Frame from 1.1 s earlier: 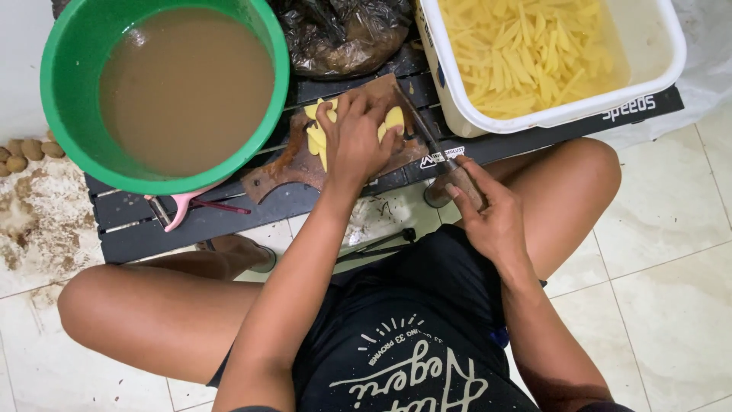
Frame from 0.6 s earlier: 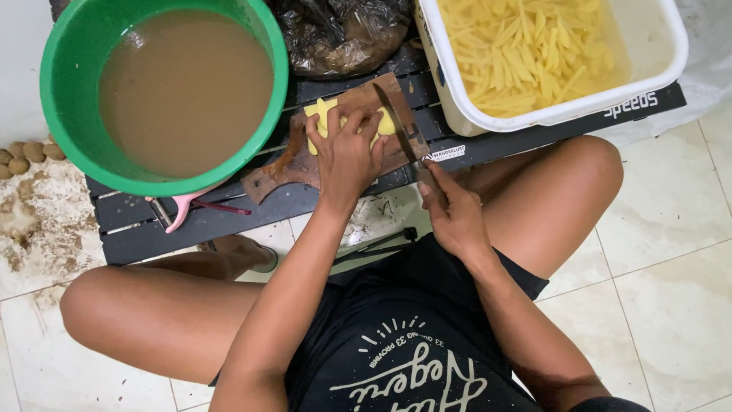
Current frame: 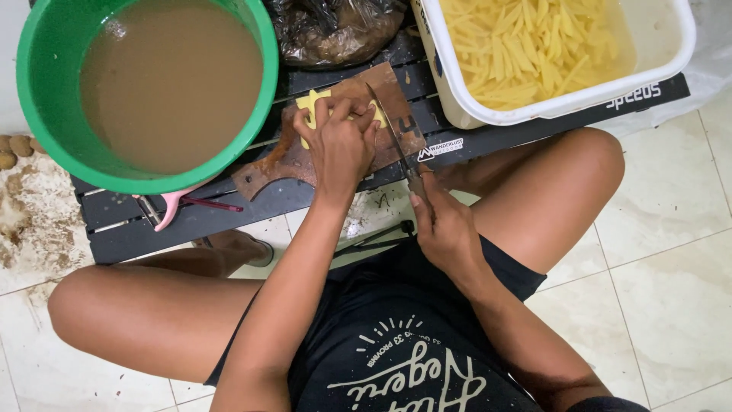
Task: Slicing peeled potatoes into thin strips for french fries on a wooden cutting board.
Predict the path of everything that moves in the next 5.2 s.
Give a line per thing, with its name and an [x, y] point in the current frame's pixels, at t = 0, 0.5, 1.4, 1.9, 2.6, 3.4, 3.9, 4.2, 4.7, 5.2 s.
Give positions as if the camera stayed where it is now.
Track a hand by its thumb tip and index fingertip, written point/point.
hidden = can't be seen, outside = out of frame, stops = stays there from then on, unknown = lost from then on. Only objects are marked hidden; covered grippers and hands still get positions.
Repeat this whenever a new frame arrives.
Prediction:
kitchen knife with brown handle: [400, 154] [400, 156] [407, 164] [399, 159] [402, 173] [401, 168] [398, 169] [412, 186] [408, 179] [408, 170]
stack of yellow potato slices: [361, 117] [362, 117] [361, 119] [359, 122] [356, 125] [357, 125] [355, 128] [356, 125] [355, 135] [356, 123]
left hand: [377, 123]/[377, 114] [376, 123]/[376, 113] [372, 121]/[373, 112] [369, 118]/[373, 116] [368, 118]/[372, 116] [371, 121]/[371, 117] [371, 120]/[371, 116] [370, 119]/[370, 116] [365, 159]/[365, 138] [373, 125]/[368, 114]
right hand: [413, 197]/[425, 170] [412, 199]/[420, 171] [424, 211]/[430, 186] [412, 206]/[418, 178] [413, 222]/[420, 190] [415, 214]/[425, 189] [412, 211]/[416, 182] [428, 233]/[435, 201] [418, 219]/[428, 192] [418, 213]/[430, 186]

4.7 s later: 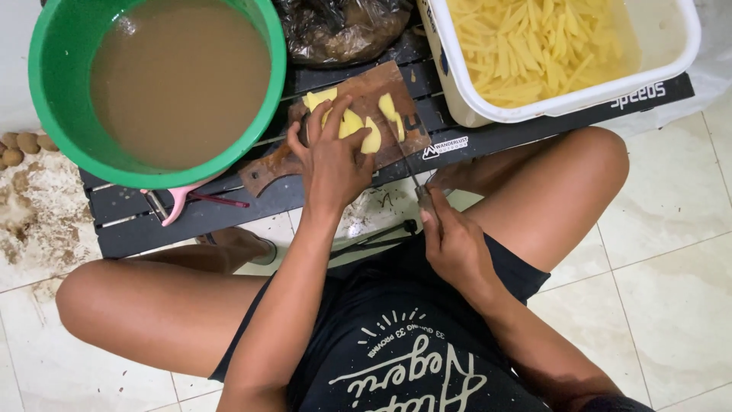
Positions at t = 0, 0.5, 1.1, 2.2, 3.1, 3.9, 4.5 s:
kitchen knife with brown handle: [412, 174] [413, 165] [407, 160] [389, 156] [395, 165] [399, 179] [396, 168]
stack of yellow potato slices: [359, 130] [361, 118] [367, 114] [352, 117] stops
left hand: [369, 155]/[369, 134] [377, 121]/[373, 110] [376, 121]/[376, 108] [368, 122]/[370, 107] [370, 121]/[370, 115] [370, 121]/[368, 112] [364, 122]/[367, 108]
right hand: [422, 214]/[431, 188] [422, 207]/[434, 182] [416, 200]/[426, 175] [400, 198]/[406, 167] [406, 206]/[412, 177] [408, 222]/[415, 189] [410, 214]/[418, 181]

